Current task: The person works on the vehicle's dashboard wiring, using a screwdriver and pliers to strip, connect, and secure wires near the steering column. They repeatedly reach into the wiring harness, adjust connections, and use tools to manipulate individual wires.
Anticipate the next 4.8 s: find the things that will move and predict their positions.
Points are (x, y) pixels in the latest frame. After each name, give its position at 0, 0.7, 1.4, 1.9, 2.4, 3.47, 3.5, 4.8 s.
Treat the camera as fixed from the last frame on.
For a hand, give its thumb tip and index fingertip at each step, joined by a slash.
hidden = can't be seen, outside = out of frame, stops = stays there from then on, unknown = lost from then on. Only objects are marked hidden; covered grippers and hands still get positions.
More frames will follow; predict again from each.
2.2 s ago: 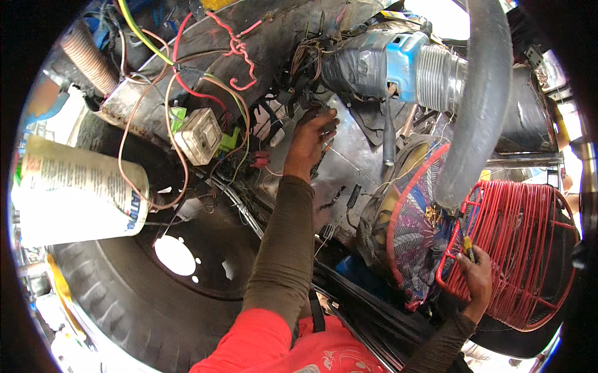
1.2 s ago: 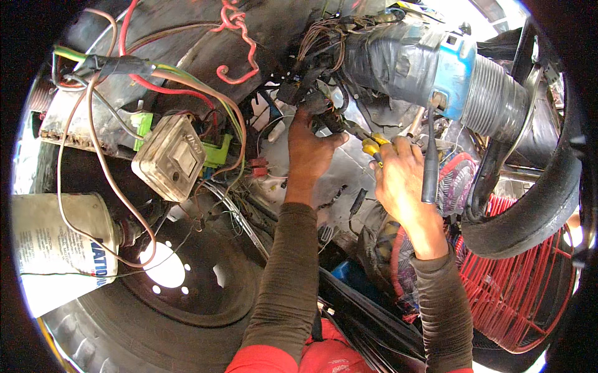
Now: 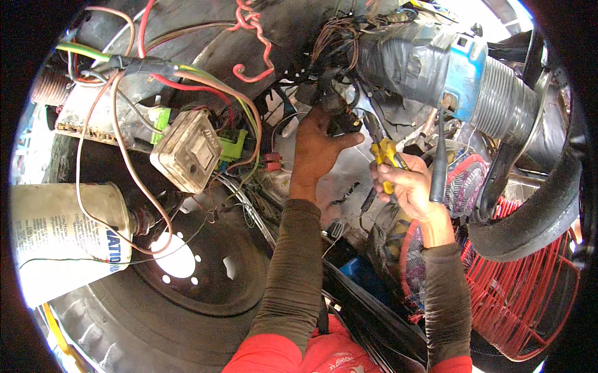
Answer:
yellow-handled pliers: (383, 151) (364, 157) (369, 147) (367, 149) (366, 148) (367, 156) (366, 156) (360, 155)
left hand: (362, 140)/(345, 107) (347, 140)/(333, 108) (348, 133)/(334, 106) (348, 138)/(330, 107) (351, 135)/(337, 111) (348, 125)/(333, 101) (350, 127)/(334, 102) (337, 137)/(319, 114)
right hand: (380, 168)/(374, 166) (369, 182)/(377, 166) (371, 168)/(382, 156) (363, 171)/(372, 158) (363, 172)/(372, 160) (366, 171)/(361, 170) (369, 170)/(360, 168) (367, 186)/(376, 174)

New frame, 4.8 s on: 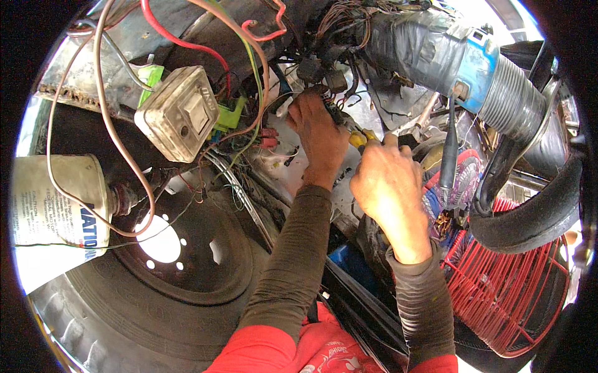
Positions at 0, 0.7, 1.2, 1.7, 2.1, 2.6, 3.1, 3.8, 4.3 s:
yellow-handled pliers: (359, 138) (362, 136) (370, 134) (369, 138) (367, 138) (378, 136) (368, 140) (356, 131) (374, 130)
right hand: (364, 170)/(374, 158) (373, 169)/(379, 157) (387, 164)/(388, 152) (384, 164)/(382, 149) (378, 163)/(376, 151) (378, 176)/(369, 164) (385, 171)/(382, 149) (366, 164)/(372, 146) (373, 167)/(366, 160)

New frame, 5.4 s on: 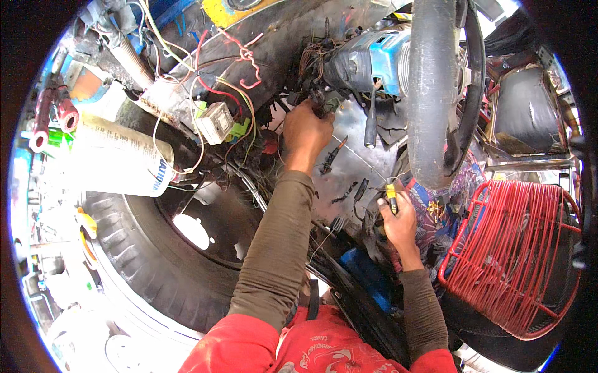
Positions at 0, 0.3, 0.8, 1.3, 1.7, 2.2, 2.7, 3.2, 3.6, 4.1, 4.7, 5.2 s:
yellow-handled pliers: (391, 192) (352, 176) (335, 135) (333, 128) (326, 150) (369, 169) (380, 163) (333, 144) (330, 133) (334, 149) (353, 154) (362, 137)
wire harness with black connector blocks: (323, 101) (310, 110) (306, 113) (307, 109) (300, 121) (329, 115) (331, 117) (304, 125) (306, 114) (310, 122) (326, 100) (319, 119)
left hand: (336, 112)/(319, 107) (312, 107)/(309, 110) (311, 121)/(304, 114) (305, 117)/(305, 110) (298, 122)/(303, 119) (339, 115)/(327, 113) (341, 114)/(333, 117) (306, 121)/(303, 122) (308, 122)/(308, 119) (297, 128)/(300, 124) (339, 101)/(331, 104) (315, 101)/(313, 109)
right hand: (379, 203)/(386, 199) (344, 189)/(347, 192) (329, 148)/(341, 144) (324, 142)/(334, 142) (317, 164)/(329, 167) (362, 184)/(363, 180) (376, 177)/(375, 175) (340, 161)/(343, 162) (336, 149)/(341, 149) (336, 164)/(344, 164) (350, 168)/(356, 167) (363, 148)/(370, 138)

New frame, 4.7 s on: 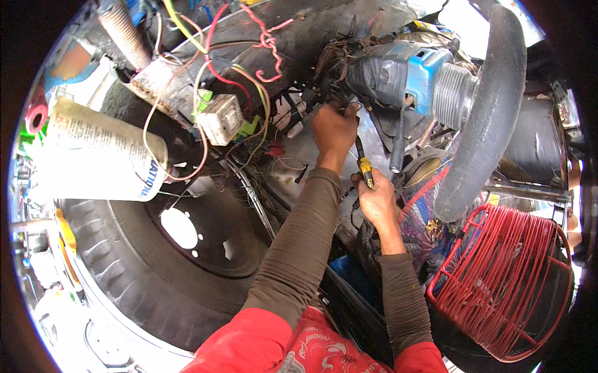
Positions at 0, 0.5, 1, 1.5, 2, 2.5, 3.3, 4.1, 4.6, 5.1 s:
yellow-handled pliers: (364, 166) (376, 150) (360, 139) (358, 136) (337, 150) (421, 207) (448, 238) stops
wire harness with black connector blocks: (340, 103) (332, 122) (333, 123) (330, 122) (329, 106) (326, 123) (323, 129) (340, 133) (301, 103) (316, 103)
left hand: (355, 106)/(345, 107) (331, 102)/(326, 110) (333, 102)/(333, 108) (329, 106)/(330, 111) (331, 109)/(323, 112) (328, 103)/(325, 110) (318, 113)/(319, 119) (349, 123)/(339, 119) (324, 111)/(315, 108) (315, 112)/(311, 112)
right hand: (356, 177)/(362, 177) (372, 159)/(381, 149) (357, 154)/(367, 143) (352, 149)/(363, 139) (317, 159)/(324, 157) (409, 213)/(424, 208) (327, 137)/(335, 128) (342, 149)/(337, 135) (336, 173)/(346, 157) (442, 253)/(443, 249)

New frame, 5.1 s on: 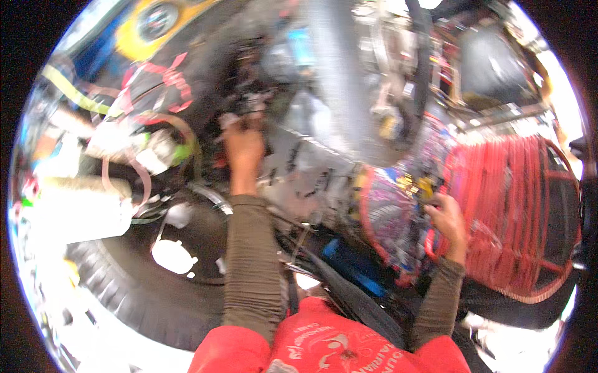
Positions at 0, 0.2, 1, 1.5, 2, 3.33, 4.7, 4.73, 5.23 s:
wire harness with black connector blocks: (252, 108) (260, 132) (254, 127) (259, 129) (262, 131) hidden (262, 137) (261, 137) (261, 128)
roll of black electrical tape: hidden hidden hidden hidden hidden (84, 329) (249, 157) (248, 158) (248, 152)
left hand: (253, 116)/(251, 118) (247, 119)/(256, 115) (241, 112)/(252, 113) (248, 113)/(258, 112) (246, 113)/(259, 114) (272, 115)/(279, 111) (294, 144)/(283, 130) (293, 143)/(283, 131) (280, 133)/(278, 131)
right hand: (428, 207)/(429, 202) (401, 199)/(400, 194) (258, 119)/(261, 107) (252, 109)/(256, 104) (260, 116)/(259, 110) (153, 306)/(123, 301) (308, 153)/(309, 137) (308, 154)/(309, 137) (304, 147)/(309, 133)

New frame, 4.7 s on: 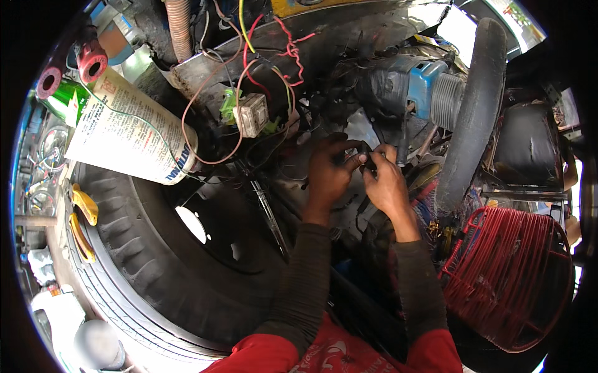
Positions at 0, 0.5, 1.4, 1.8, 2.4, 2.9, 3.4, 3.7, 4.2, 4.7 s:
wire harness with black connector blocks: (335, 140) (332, 130) (334, 119) (331, 129) (331, 141) (335, 114) (335, 137) (336, 117) (334, 147) (331, 113)
roll of black electrical tape: (367, 159) (365, 153) (360, 126) (361, 136) (338, 129) (354, 124) (358, 133) (364, 124) (351, 136) (348, 123)
left hand: (363, 156)/(356, 142) (348, 142)/(346, 139) (340, 124)/(337, 121) (342, 130)/(342, 128) (354, 133)/(352, 138) (335, 114)/(343, 129) (350, 132)/(345, 134) (334, 119)/(340, 131) (346, 142)/(346, 138) (329, 116)/(335, 131)
right hand: (366, 171)/(371, 156) (367, 164)/(374, 152) (363, 125)/(356, 121) (365, 128)/(361, 129) (342, 127)/(350, 121) (348, 131)/(343, 112) (358, 148)/(357, 129) (360, 134)/(354, 114) (355, 153)/(352, 136) (346, 132)/(346, 112)

